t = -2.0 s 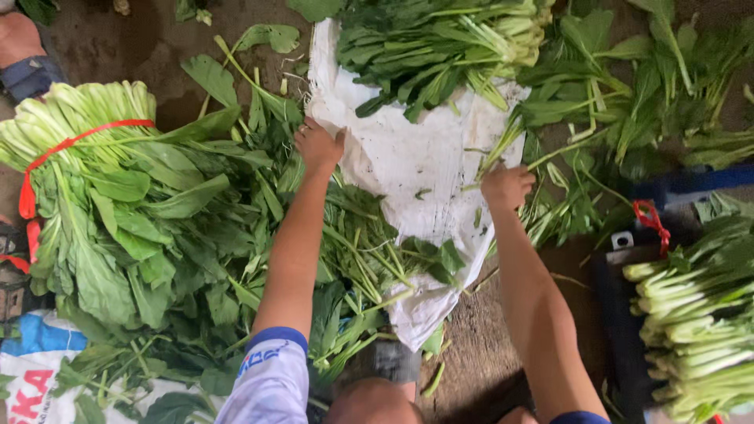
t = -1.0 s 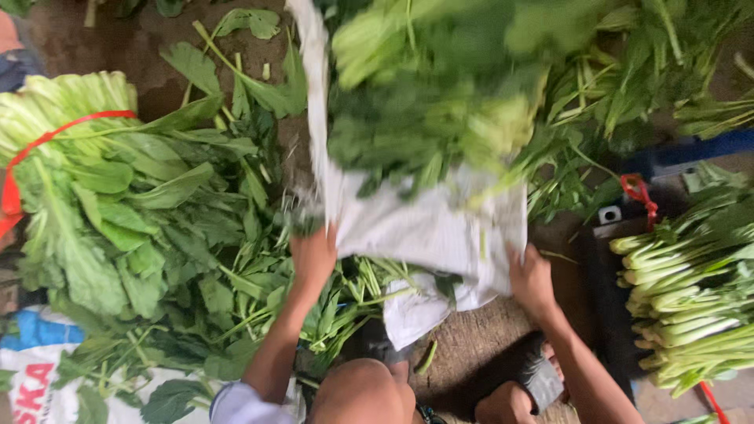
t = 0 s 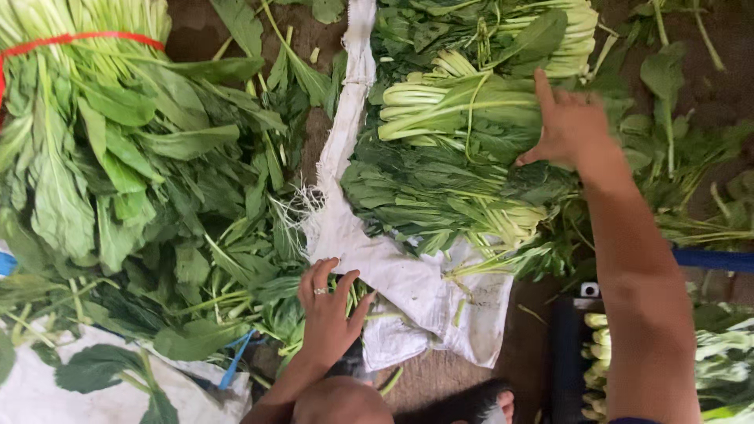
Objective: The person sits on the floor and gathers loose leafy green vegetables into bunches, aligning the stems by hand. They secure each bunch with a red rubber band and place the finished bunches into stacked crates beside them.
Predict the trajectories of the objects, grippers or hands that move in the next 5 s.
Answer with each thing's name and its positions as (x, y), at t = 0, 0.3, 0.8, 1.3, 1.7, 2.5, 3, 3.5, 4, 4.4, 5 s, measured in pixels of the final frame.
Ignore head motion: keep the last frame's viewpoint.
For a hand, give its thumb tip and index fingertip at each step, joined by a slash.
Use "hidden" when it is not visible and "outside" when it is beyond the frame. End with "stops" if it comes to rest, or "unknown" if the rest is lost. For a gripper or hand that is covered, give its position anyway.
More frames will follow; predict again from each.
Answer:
bunch of large leafy greens: (489, 115) (494, 124) (525, 200) (525, 326) (380, 279) (424, 290) (453, 310) (420, 285) (411, 301) (421, 321) (454, 313)
left hand: (370, 297)/(357, 273) (378, 297)/(366, 274) (398, 180)/(394, 134) (445, 355)/(448, 354) (371, 324)/(384, 329) (379, 333)/(358, 315) outside outside (431, 381)/(430, 368) (424, 383)/(432, 371) (454, 378)/(457, 356)
right hand: (518, 168)/(539, 70) (526, 172)/(532, 113) (538, 213)/(496, 192) (553, 355)/(492, 333) (428, 273)/(386, 257) (456, 360)/(457, 323) outside/(502, 417) (435, 349)/(447, 321) (436, 380)/(439, 346) (447, 381)/(441, 355) (456, 383)/(452, 340)

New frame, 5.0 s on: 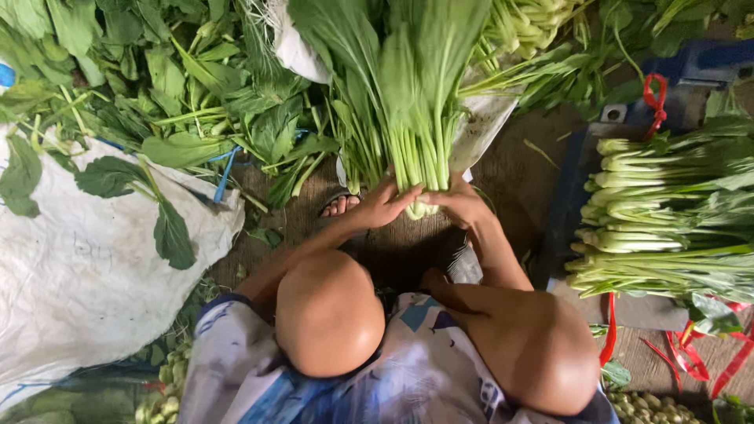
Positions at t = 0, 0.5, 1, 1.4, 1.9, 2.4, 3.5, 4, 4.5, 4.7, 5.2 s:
bunch of large leafy greens: (412, 100) (446, 112) (450, 123) (338, 111) (339, 117) (338, 126) (322, 131) (236, 88) (241, 119) (268, 130) (302, 145)
small leafy green plant: hidden hidden hidden hidden hidden (409, 140) (448, 145) (470, 148) hidden hidden hidden
left hand: (420, 191)/(429, 175) (431, 209)/(438, 180) (427, 229)/(426, 170) (383, 200)/(395, 184) (328, 196)/(375, 194) (344, 198)/(376, 197) (354, 209)/(381, 203) (282, 174)/(298, 151) (276, 190)/(305, 168) (298, 205)/(326, 186) (335, 229)/(356, 224)
right hand: (422, 199)/(429, 164) (430, 219)/(433, 190) (429, 236)/(433, 195) (377, 228)/(399, 166) (383, 188)/(381, 164) (396, 196)/(397, 191) (403, 215)/(419, 181) (424, 227)/(433, 192) (650, 70)/(717, 29) (374, 209)/(382, 192) (370, 228)/(370, 228)

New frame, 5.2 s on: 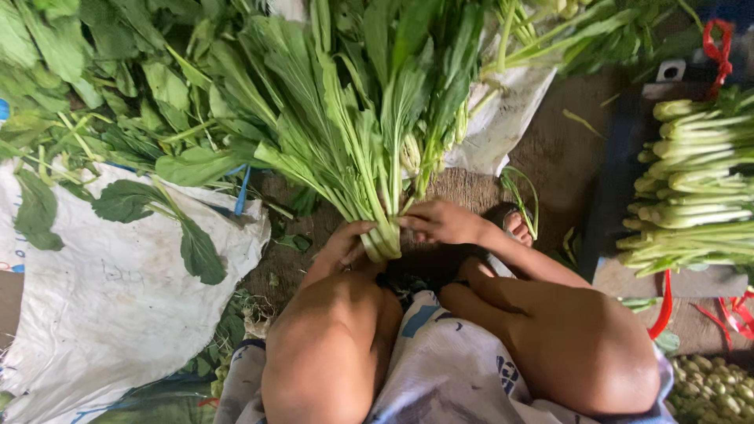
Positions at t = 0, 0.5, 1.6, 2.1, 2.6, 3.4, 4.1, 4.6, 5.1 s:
bunch of large leafy greens: (330, 141) (251, 123) (276, 127) (293, 156) (297, 148) (252, 95) (350, 117) (417, 113) (446, 145)
leafy green stalk: hidden (444, 126) (707, 108) hidden hidden hidden hidden hidden hidden
leafy green stalk: hidden hidden hidden hidden (429, 105) outside hidden hidden hidden
left hand: (370, 225)/(388, 215) (312, 234)/(338, 192) (333, 207)/(351, 173) (355, 215)/(383, 193) (327, 214)/(370, 188) (326, 201)/(367, 185) (398, 189)/(423, 176) (430, 227)/(440, 208) (431, 254)/(442, 220)
right hand: (407, 220)/(406, 219) (412, 195)/(409, 188) (713, 102)/(692, 77) (404, 187)/(395, 181) (435, 151)/(436, 124) (713, 186)/(726, 102) (437, 188)/(441, 151) (431, 206)/(450, 167) (437, 229)/(444, 188)

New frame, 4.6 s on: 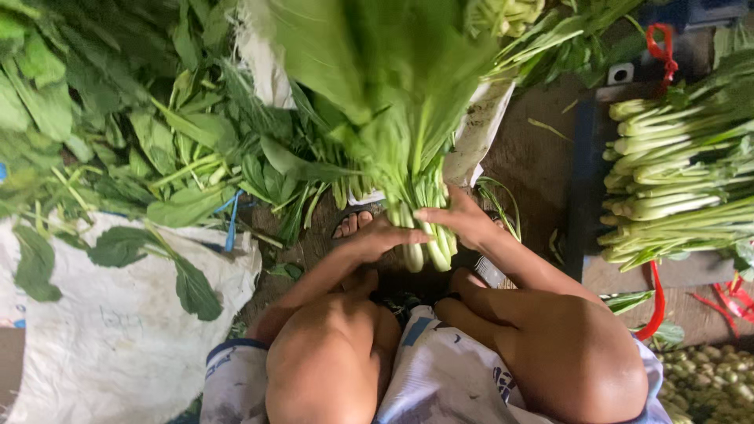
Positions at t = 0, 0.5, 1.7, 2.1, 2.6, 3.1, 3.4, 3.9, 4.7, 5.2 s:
bunch of large leafy greens: (395, 130) (439, 158) (517, 153) outside (726, 300) (727, 298) (751, 309) outside outside (747, 244)
broad green leaf with stem: hidden hidden hidden hidden (624, 331) (641, 352) (626, 339) (650, 351) (599, 299) (617, 268)
left hand: (420, 240)/(429, 220) (424, 267)/(432, 231) (441, 241)/(428, 225) (679, 330)/(724, 303) (638, 284)/(647, 255) (644, 275)/(659, 257) (653, 282)/(669, 260) (618, 306)/(628, 296) (629, 263)/(636, 244) (564, 268)/(571, 259)
right hand: (419, 219)/(435, 178) (427, 241)/(429, 199) (456, 260)/(462, 223) (664, 324)/(679, 299) (629, 283)/(625, 278) (638, 280)/(627, 279) (643, 312)/(638, 301) (679, 325)/(691, 301) (630, 252)/(666, 271) (634, 253)/(676, 257)

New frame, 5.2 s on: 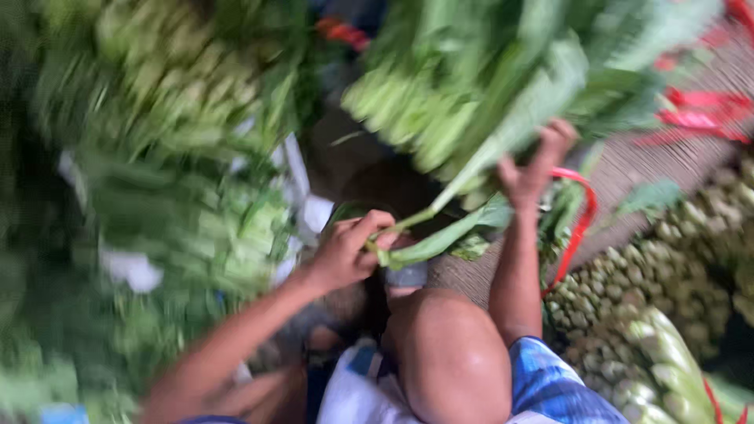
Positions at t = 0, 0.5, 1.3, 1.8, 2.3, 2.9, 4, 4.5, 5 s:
bunch of thin-stemmed leafy greens: (188, 218) (188, 218) (188, 218) (188, 218) (185, 215) (156, 240) (165, 228) (181, 221) (113, 269)
broad green leaf with stem: (471, 188) (230, 370) (223, 414) stops
thin leafy green stalk: hidden hidden hidden hidden hidden hidden (223, 182) (292, 90) hidden
left hand: (389, 239)/(389, 227) outside/(181, 417) (302, 257)/(307, 249) (252, 307)/(245, 305) (275, 255)/(254, 250) (262, 229)/(276, 215) (271, 222)/(281, 207) (276, 241)/(294, 222) (232, 275)/(251, 250)
right hand: (502, 152)/(532, 130) (584, 85)/(588, 88) (281, 198)/(281, 202) (279, 209)/(273, 182) (275, 186)/(273, 160) (268, 258)/(247, 205) (297, 219)/(280, 187) (344, 76)/(330, 7) unknown

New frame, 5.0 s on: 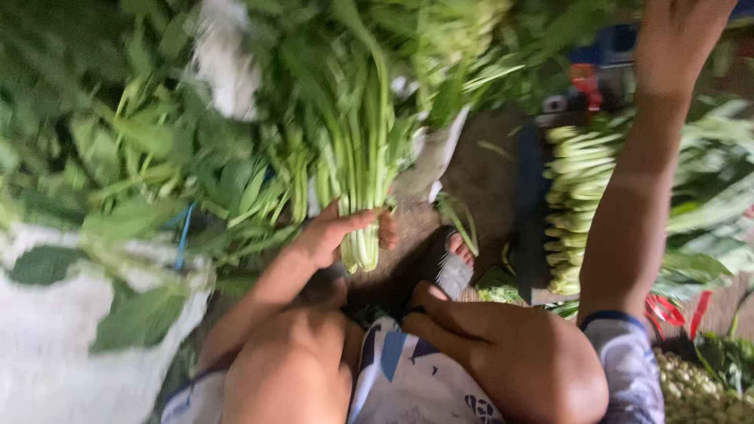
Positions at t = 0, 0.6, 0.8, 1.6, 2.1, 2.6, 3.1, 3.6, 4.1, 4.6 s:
bunch of thin-stemmed leafy greens: (353, 147) (233, 150) (270, 137) (331, 130) (334, 137) (332, 138) (341, 137) (357, 133) (337, 150) (345, 201)
left hand: (366, 214)/(383, 201) (313, 194)/(311, 197) (331, 199)/(319, 196) (351, 189)/(351, 182) (325, 221)/(335, 200) (368, 210)/(388, 200) (389, 188)/(403, 189) (384, 178)/(403, 178) (371, 220)/(379, 207) (382, 359)/(458, 294)

